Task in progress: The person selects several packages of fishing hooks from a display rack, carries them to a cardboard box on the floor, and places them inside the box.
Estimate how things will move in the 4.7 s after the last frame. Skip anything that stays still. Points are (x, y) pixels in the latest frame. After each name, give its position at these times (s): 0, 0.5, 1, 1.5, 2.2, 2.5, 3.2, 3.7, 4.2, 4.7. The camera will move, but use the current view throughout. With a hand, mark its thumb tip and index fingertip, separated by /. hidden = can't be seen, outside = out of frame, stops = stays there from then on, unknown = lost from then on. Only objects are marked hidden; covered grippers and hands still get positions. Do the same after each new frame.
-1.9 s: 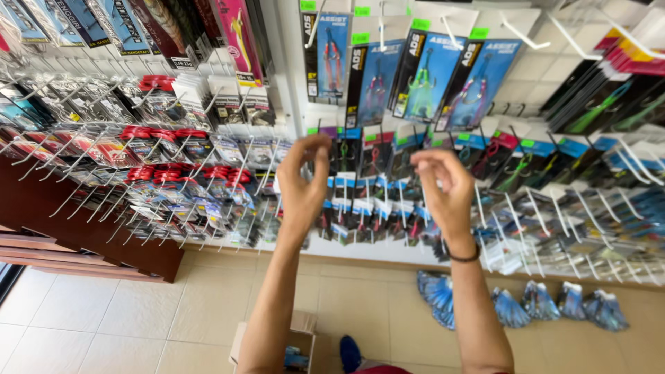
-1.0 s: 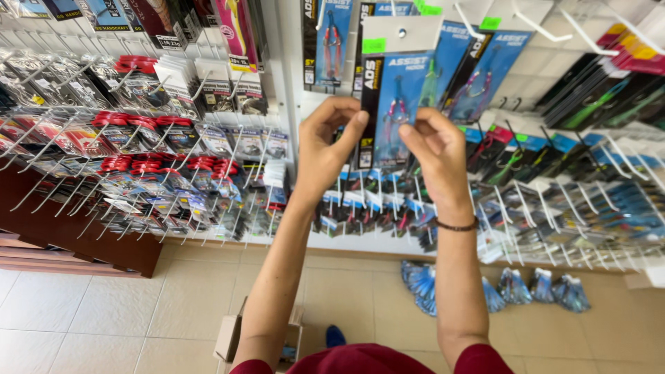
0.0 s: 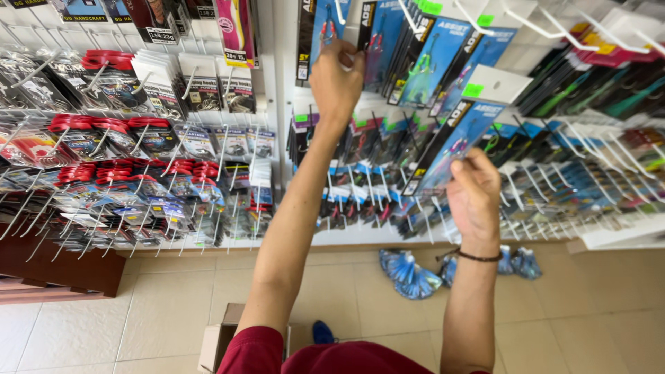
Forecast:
blue packet of pink assist hooks: (462, 133) (445, 131) (401, 126) (381, 129) (380, 119) (398, 104) (395, 124) (379, 137) (363, 137) (351, 137)
blue packet of green assist hooks: (429, 60) (429, 60) (429, 60) (429, 60) (444, 75) (447, 80) (483, 122) (410, 140) (397, 140) (384, 139)
left hand: (359, 53)/(356, 54) (354, 70)/(352, 63) (383, 137)/(387, 135) (362, 134)/(366, 134) (364, 129)/(365, 134) (382, 115)/(381, 112) (371, 138)/(372, 128) (383, 165)/(375, 151) (375, 162)/(362, 154) (366, 161)/(353, 153)
right hand: (456, 166)/(459, 155) (440, 163)/(446, 155) (427, 146)/(428, 135) (441, 92)/(456, 69) (451, 89)/(453, 91) (453, 101)/(460, 88) (484, 148)/(486, 130) (415, 165)/(423, 152) (443, 98)/(452, 72) (433, 75)/(444, 68)

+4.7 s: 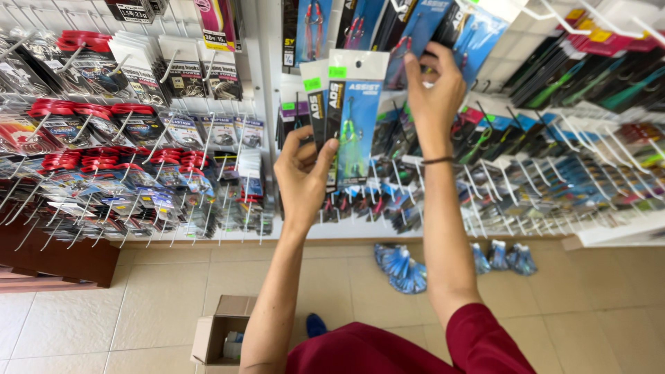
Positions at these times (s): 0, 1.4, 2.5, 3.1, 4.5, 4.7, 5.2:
blue packet of pink assist hooks: (317, 116) (324, 118) (307, 126) (302, 124) (283, 135) (287, 131) (307, 136)
blue packet of green assist hooks: (353, 119) (359, 121) (326, 122) (319, 119) (299, 128) (302, 126) (321, 131)
blue packet of red assist hooks: (412, 42) (410, 110) (354, 133) (344, 131) (326, 135) (328, 135) (345, 147)
blue packet of pink assist hooks: hidden hidden hidden hidden (405, 78) (408, 84) (438, 102)
blue packet of pink assist hooks: hidden hidden (417, 37) (421, 34) (444, 77) (449, 85) (478, 111)
left hand: (336, 143)/(324, 135) (341, 151)/(328, 138) (331, 156)/(316, 149) (327, 154)/(312, 146) (309, 164)/(292, 152) (312, 160)/(295, 147) (327, 165)/(312, 151)
right hand: (409, 56)/(421, 50) (425, 137)/(427, 131) (408, 77)/(431, 47) (401, 73)/(417, 81) (434, 101)/(434, 98) (445, 112)/(445, 109) (472, 138)/(470, 131)

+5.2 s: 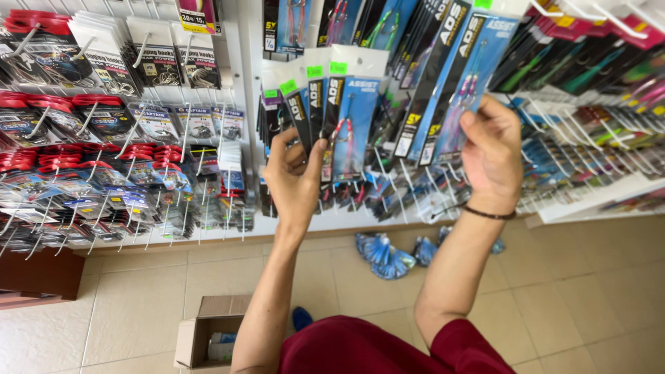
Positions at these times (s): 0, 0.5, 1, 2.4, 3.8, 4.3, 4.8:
blue packet of pink assist hooks: (297, 116) (282, 141) (230, 211) (148, 341) outside (166, 346) (179, 323)
blue packet of green assist hooks: (317, 108) (303, 135) (247, 201) (166, 325) (179, 348) (175, 339) (185, 317)
blue packet of red assist hooks: (351, 116) (322, 138) (262, 203) (184, 312) (192, 336) (182, 335) (191, 311)
blue packet of pink assist hooks: (428, 78) (339, 132) (272, 194) (202, 298) (200, 325) (190, 330) (195, 303)
blue packet of pink assist hooks: (467, 85) (368, 130) (294, 184) (226, 285) (214, 318) (201, 323) (202, 297)
left hand: (319, 146)/(303, 133) (308, 174)/(292, 162) (256, 215)/(263, 205) (223, 317)/(202, 313) (149, 370)/outside (201, 335)/(194, 338) (197, 296)/(199, 309)
right hand: (462, 112)/(459, 106) (362, 161)/(365, 153) (301, 203)/(296, 195) (221, 306)/(218, 288) (204, 335)/(198, 317) (206, 331)/(199, 304) (246, 278)/(223, 293)

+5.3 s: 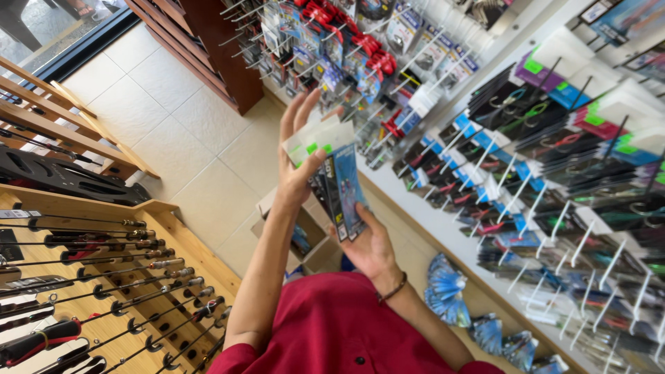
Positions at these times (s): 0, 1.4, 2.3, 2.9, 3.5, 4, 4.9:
blue packet of pink assist hooks: (317, 182) (304, 240) (288, 256) (267, 233) (245, 225) (255, 248) (268, 258)
blue packet of green assist hooks: (323, 184) (308, 239) (291, 254) (272, 232) (249, 223) (260, 246) (273, 255)
blue packet of red assist hooks: (328, 184) (312, 237) (293, 251) (274, 230) (252, 223) (263, 244) (278, 254)
blue packet of pink assist hooks: (335, 182) (289, 223) (270, 234) (253, 214) (253, 223) (259, 236) (263, 238)
blue packet of pink assist hooks: (343, 182) (329, 234) (305, 245) (283, 223) (290, 217) (297, 235) (280, 231)
left hand: (328, 152)/(289, 93) (328, 232)/(323, 232) (299, 248)/(299, 249) (279, 228)/(278, 228) (257, 222)/(254, 218) (269, 243)/(263, 241) (281, 252)/(275, 251)
right hand: (357, 202)/(351, 203) (333, 237)/(331, 225) (307, 251)/(308, 239) (286, 228)/(285, 218) (292, 218)/(290, 214) (300, 235)/(300, 233) (286, 241)/(286, 241)

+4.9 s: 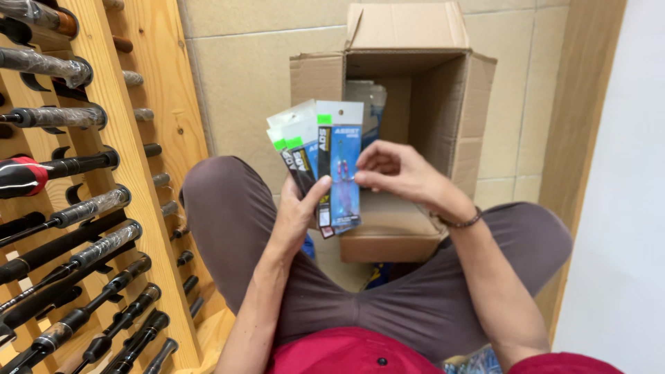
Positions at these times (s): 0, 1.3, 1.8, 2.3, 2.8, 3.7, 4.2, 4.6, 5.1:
blue packet of pink assist hooks: (288, 161) (282, 165) (315, 107) (292, 152) (292, 151) (322, 157) (328, 164) (338, 159) (385, 131)
blue packet of green assist hooks: (303, 166) (290, 186) (305, 167) (316, 160) (320, 188) (364, 150) (368, 153) (351, 165) (351, 165)
blue packet of red assist hooks: (317, 175) (329, 180) (345, 168) (397, 122) (371, 145) (353, 138) hidden hidden hidden
blue packet of pink assist hooks: (339, 164) (358, 141) (358, 141) (358, 141) hidden hidden hidden hidden hidden
left hand: (325, 177)/(315, 159) (323, 174)/(311, 165) (336, 159)/(328, 160) (315, 162)/(305, 143) (327, 173)/(314, 157) (326, 164)/(322, 151) (330, 168)/(326, 158) (331, 168)/(333, 165) (335, 168)/(341, 168)
right hand: (360, 168)/(357, 162) (375, 143)/(379, 136) (354, 167)/(366, 141) (410, 110)/(408, 103) (383, 136)/(382, 131) (390, 131)/(389, 123) (382, 139)/(383, 133) (377, 131)/(383, 122) (395, 134)/(390, 126)

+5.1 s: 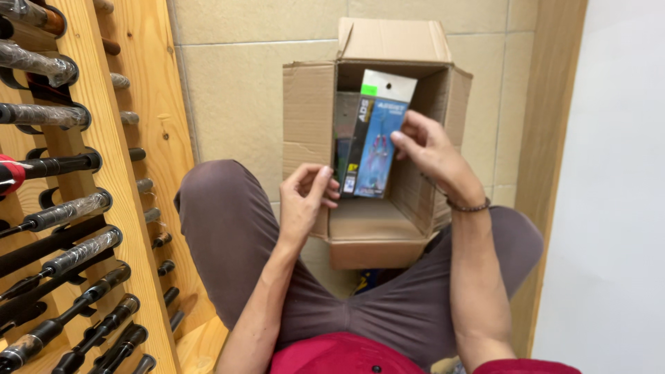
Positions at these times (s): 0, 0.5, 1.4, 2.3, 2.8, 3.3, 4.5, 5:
blue packet of pink assist hooks: (376, 135) (355, 156) (355, 169) (355, 169) (355, 169) (355, 169) hidden hidden
left hand: (327, 170)/(333, 171) (328, 176)/(333, 179) (360, 293)/(363, 275) outside unknown
right hand: (385, 138)/(380, 131) (362, 160)/(362, 149) (368, 231)/(365, 226) outside unknown

